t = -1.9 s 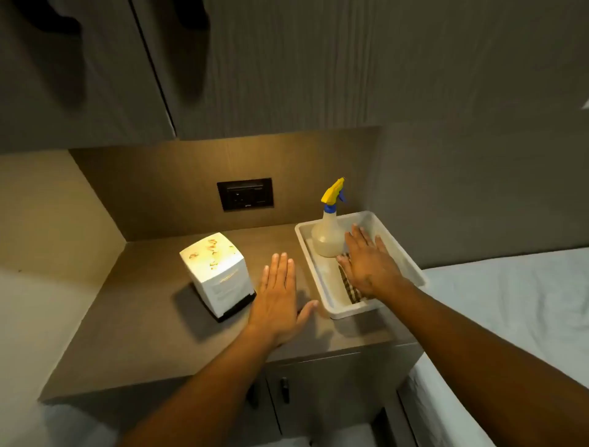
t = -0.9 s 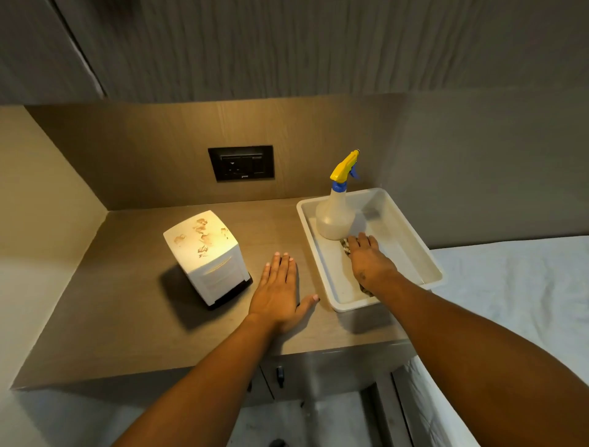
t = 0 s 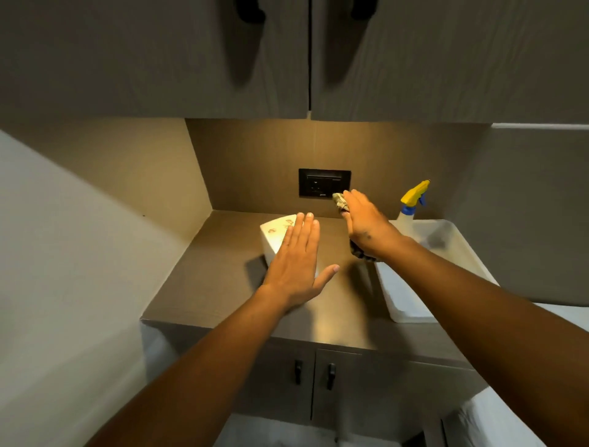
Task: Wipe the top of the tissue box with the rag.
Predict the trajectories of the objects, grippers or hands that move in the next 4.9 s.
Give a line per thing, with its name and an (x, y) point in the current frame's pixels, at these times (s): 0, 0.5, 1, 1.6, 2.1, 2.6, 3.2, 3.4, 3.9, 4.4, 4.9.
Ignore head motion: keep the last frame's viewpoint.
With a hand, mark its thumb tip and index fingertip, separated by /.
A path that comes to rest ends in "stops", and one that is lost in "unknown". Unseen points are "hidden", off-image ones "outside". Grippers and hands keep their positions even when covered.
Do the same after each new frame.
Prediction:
checkered rag: (352, 229) (288, 226) (282, 229) (279, 232) (276, 228) (266, 237) (262, 241) (290, 231) (273, 237) (286, 229) (286, 227)
white tissue box: (275, 240) (275, 240) (285, 254) (283, 254) (281, 254) (278, 255) (281, 253) (286, 251) (278, 255) (285, 254) (285, 253)
left hand: (339, 263)/(315, 219) (288, 263)/(256, 219) (297, 271)/(264, 229) (296, 271)/(266, 233) (295, 271)/(266, 231) (295, 270)/(267, 231) (294, 270)/(272, 231) (296, 273)/(266, 234) stops
right hand: (345, 216)/(344, 192) (279, 216)/(286, 196) (277, 216)/(283, 203) (277, 223)/(281, 209) (275, 224)/(279, 210) (267, 234)/(265, 223) (264, 243)/(263, 230) (291, 226)/(293, 216) (266, 234)/(268, 223) (283, 214)/(287, 221) (282, 210)/(284, 215)

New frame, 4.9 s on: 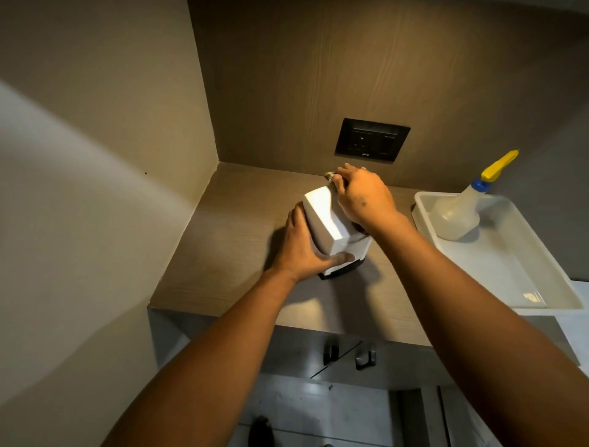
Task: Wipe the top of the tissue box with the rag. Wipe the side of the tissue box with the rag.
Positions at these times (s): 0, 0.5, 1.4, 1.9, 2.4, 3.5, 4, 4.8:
checkered rag: (342, 199) (340, 204) (399, 244) (378, 261) (347, 233) (348, 240) (352, 225) (354, 222)
white tissue box: (335, 230) (329, 233) (349, 239) (332, 234) stops
left hand: (353, 257)/(308, 202) (357, 252)/(316, 203) (369, 194)/(333, 173) (354, 204)/(345, 182) (352, 200)/(346, 174) stops
right hand: (336, 175)/(334, 180) (310, 188)/(309, 187) (417, 225)/(398, 227) (403, 240)/(383, 242) (365, 210)/(364, 202) (366, 218)/(362, 211) (366, 201)/(367, 192) (368, 198)/(365, 183)

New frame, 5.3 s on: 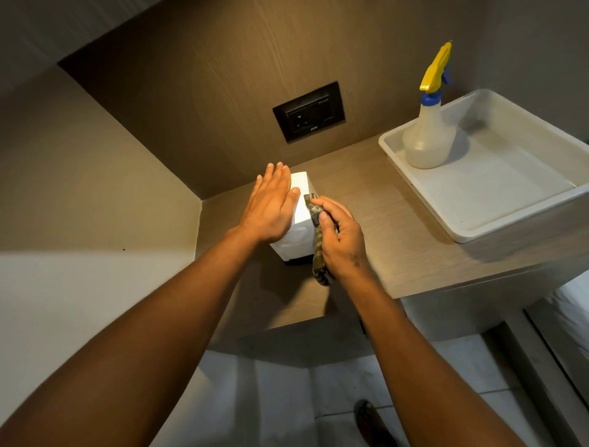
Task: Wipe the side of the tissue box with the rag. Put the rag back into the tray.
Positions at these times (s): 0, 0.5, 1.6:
checkered rag: (318, 240) (319, 223) (480, 190)
left hand: (293, 186)/(284, 165) (294, 186)/(284, 165) (419, 226)/(389, 201)
right hand: (325, 213)/(317, 198) (328, 194)/(321, 186) (461, 156)/(451, 157)

